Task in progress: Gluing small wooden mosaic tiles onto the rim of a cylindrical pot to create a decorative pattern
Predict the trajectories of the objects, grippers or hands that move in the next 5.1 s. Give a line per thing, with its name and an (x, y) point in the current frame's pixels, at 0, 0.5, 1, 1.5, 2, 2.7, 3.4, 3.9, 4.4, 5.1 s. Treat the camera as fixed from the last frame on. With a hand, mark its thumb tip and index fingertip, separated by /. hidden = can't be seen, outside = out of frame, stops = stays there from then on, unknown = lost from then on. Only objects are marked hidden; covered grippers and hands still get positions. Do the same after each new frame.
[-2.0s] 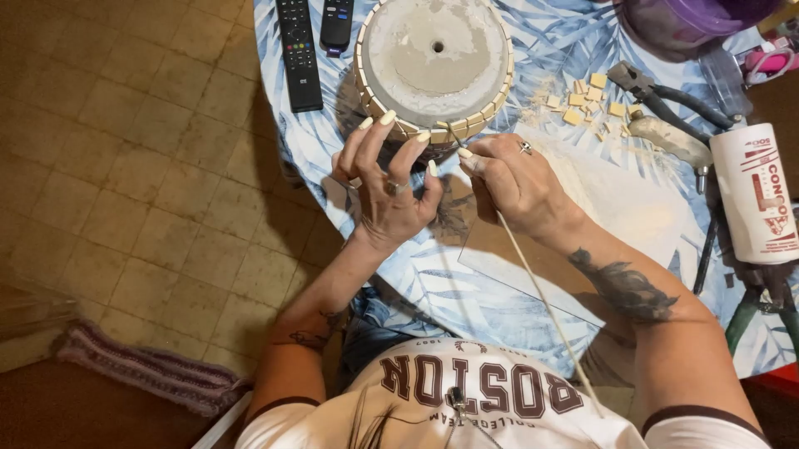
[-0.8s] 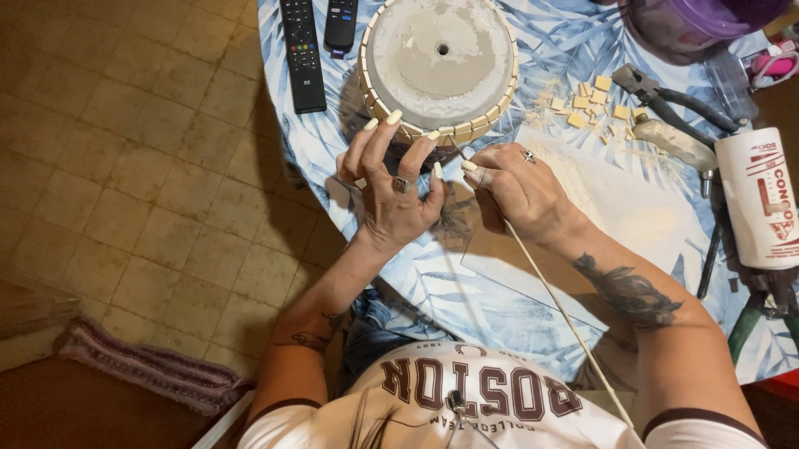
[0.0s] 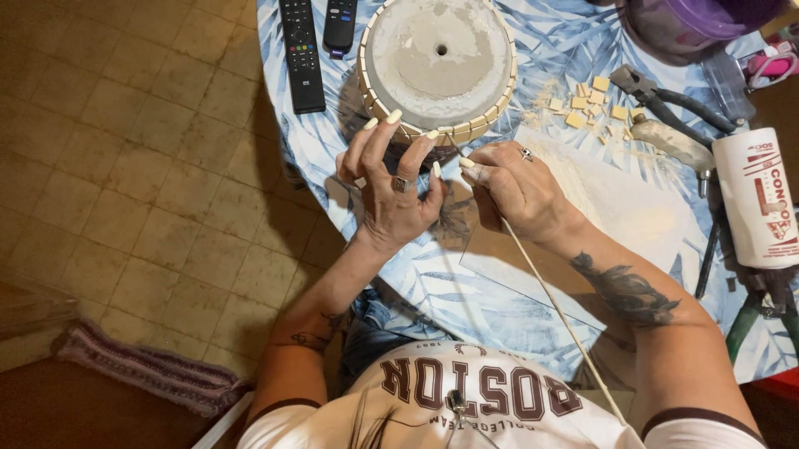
left hand: (430, 167)/(433, 138) (431, 166)/(432, 139) (428, 168)/(414, 148) stops

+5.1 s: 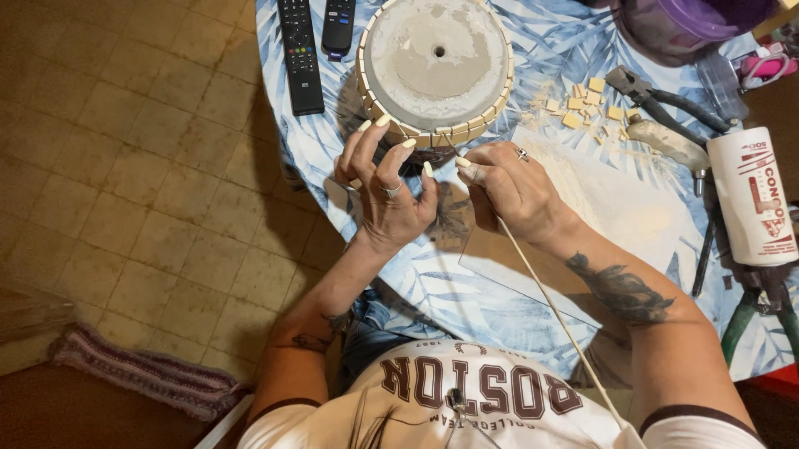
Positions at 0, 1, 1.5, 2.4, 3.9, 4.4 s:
long thin wooden stick: (534, 276) (700, 194) stops
small pale yellow mosaic tile: hidden hidden (610, 141) (605, 130) (462, 196) (447, 179)
left hand: (423, 167)/(412, 151) (548, 301)/(570, 266) (535, 270)/(552, 246) (522, 258)/(530, 225) (455, 191)/(466, 202) (434, 171)/(445, 171)
right hand: (470, 172)/(473, 176) (717, 257)/(748, 271) (620, 153)/(623, 141) (622, 137)/(617, 129) (463, 203)/(465, 201) (457, 181)/(467, 161)

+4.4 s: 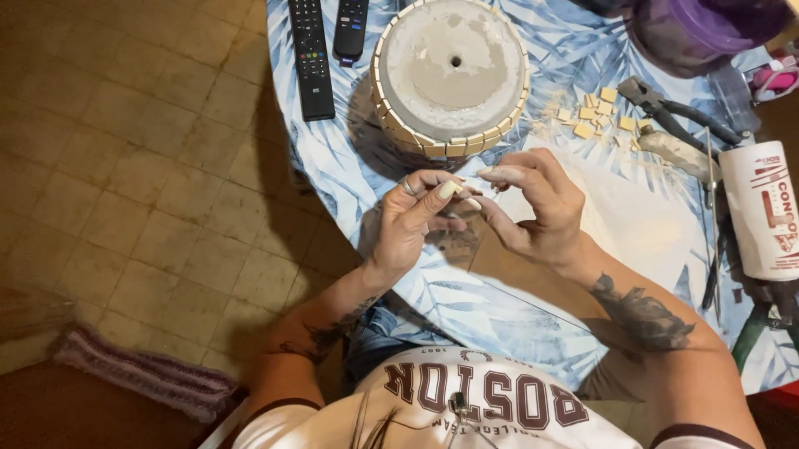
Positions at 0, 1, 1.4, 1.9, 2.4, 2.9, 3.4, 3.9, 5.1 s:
small pale yellow mosaic tile: (463, 191) (448, 155) (444, 147) (458, 157) (585, 207) (615, 224) (609, 229) (610, 233) (594, 241)
left hand: (450, 182)/(460, 181) (412, 190)/(413, 181) (415, 195)/(419, 189) (431, 202)/(436, 199) (554, 220)/(562, 201) (603, 228)/(600, 228) (600, 234)/(594, 230) (601, 239)/(614, 221) (590, 259)/(581, 239)
right hand: (474, 193)/(486, 173) (457, 160)/(451, 156) (451, 147)/(450, 145) (464, 157)/(463, 154) (592, 211)/(598, 208) (651, 224)/(655, 203) (628, 215)/(610, 227) (621, 224)/(603, 246) (604, 229)/(600, 251)

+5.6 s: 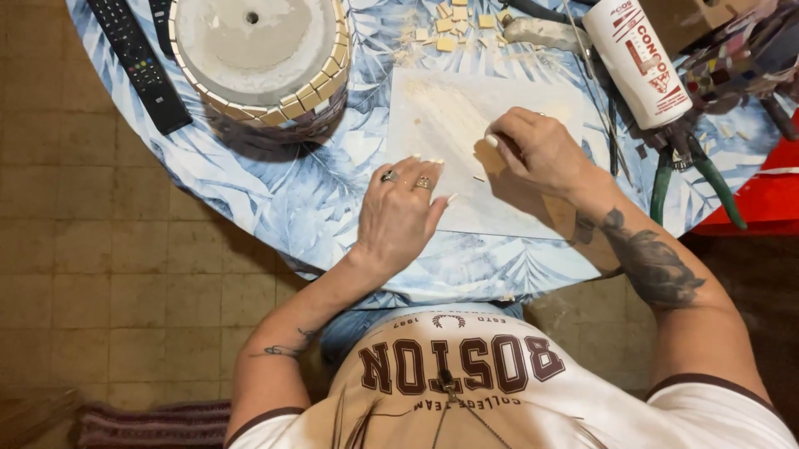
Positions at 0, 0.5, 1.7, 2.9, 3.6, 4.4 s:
small pale yellow mosaic tile: (478, 178) (475, 178) (477, 140) (470, 142) (473, 140) (476, 148)
left hand: (445, 202)/(438, 170) (453, 192)/(447, 160) (468, 162)/(462, 128) (469, 154)/(455, 142) (466, 151)/(461, 143) (470, 160)/(465, 148)
right hand: (498, 139)/(494, 133) (481, 179)/(484, 173) (482, 127)/(477, 140) (473, 133)/(466, 145) (483, 134)/(467, 150) (482, 138)/(469, 163)

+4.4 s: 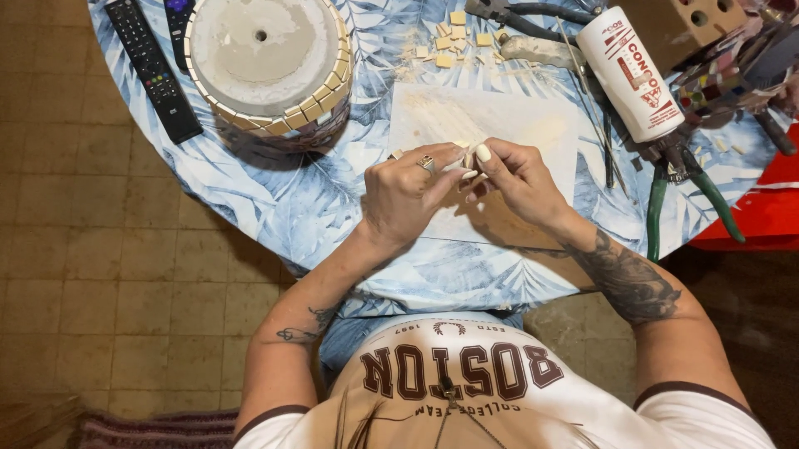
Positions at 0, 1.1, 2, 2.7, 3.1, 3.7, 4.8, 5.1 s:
small pale yellow mosaic tile: (469, 157) hidden hidden hidden hidden hidden (460, 100) (460, 100)
left hand: (465, 169)/(460, 158) (469, 250)/(456, 208) (466, 272)/(456, 208) (468, 276)/(457, 208) (463, 268)/(458, 203) (459, 221)/(454, 180) (446, 203)/(439, 173) (443, 211)/(436, 167)
right hand: (476, 148)/(465, 173) (497, 200)/(506, 201) (495, 216)/(507, 217) (497, 213)/(507, 211) (455, 94)/(463, 100) (430, 52)/(432, 47) (506, 104)/(509, 101) (522, 79)/(523, 75)

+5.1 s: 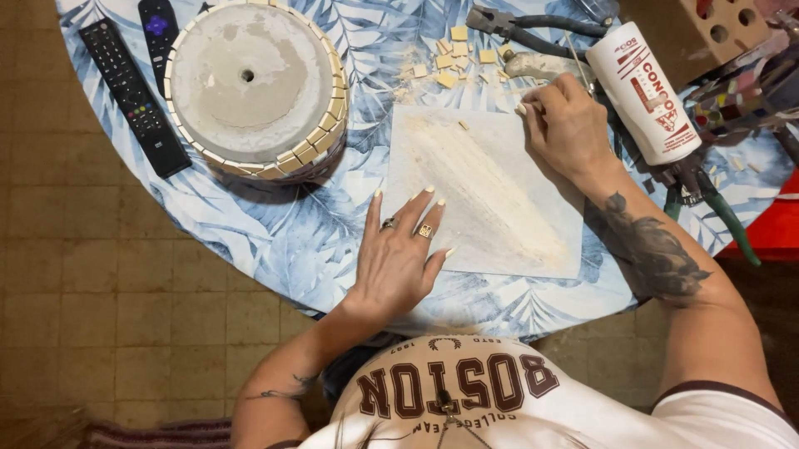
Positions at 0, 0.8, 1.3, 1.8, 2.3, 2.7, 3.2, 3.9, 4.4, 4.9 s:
small pale yellow mosaic tile: (463, 125) (454, 130) (455, 159) (469, 193) (470, 194) (470, 204) (481, 214) hidden hidden hidden
left hand: (449, 251)/(440, 204) (445, 254)/(430, 206) (447, 231)/(426, 183) (461, 211)/(456, 194) (463, 213)/(460, 198) (465, 218)/(462, 204) (464, 262)/(453, 239) (462, 304)/(451, 242) (465, 314)/(454, 243) (464, 318)/(455, 243)
right hand: (530, 104)/(531, 100) (454, 131)/(466, 123) (448, 161)/(459, 168) (469, 187)/(470, 198) (476, 187)/(473, 203) (471, 195)/(479, 222) (484, 220)/(495, 223) (425, 176)/(439, 180) (399, 163)/(416, 160) (484, 243)/(498, 240)

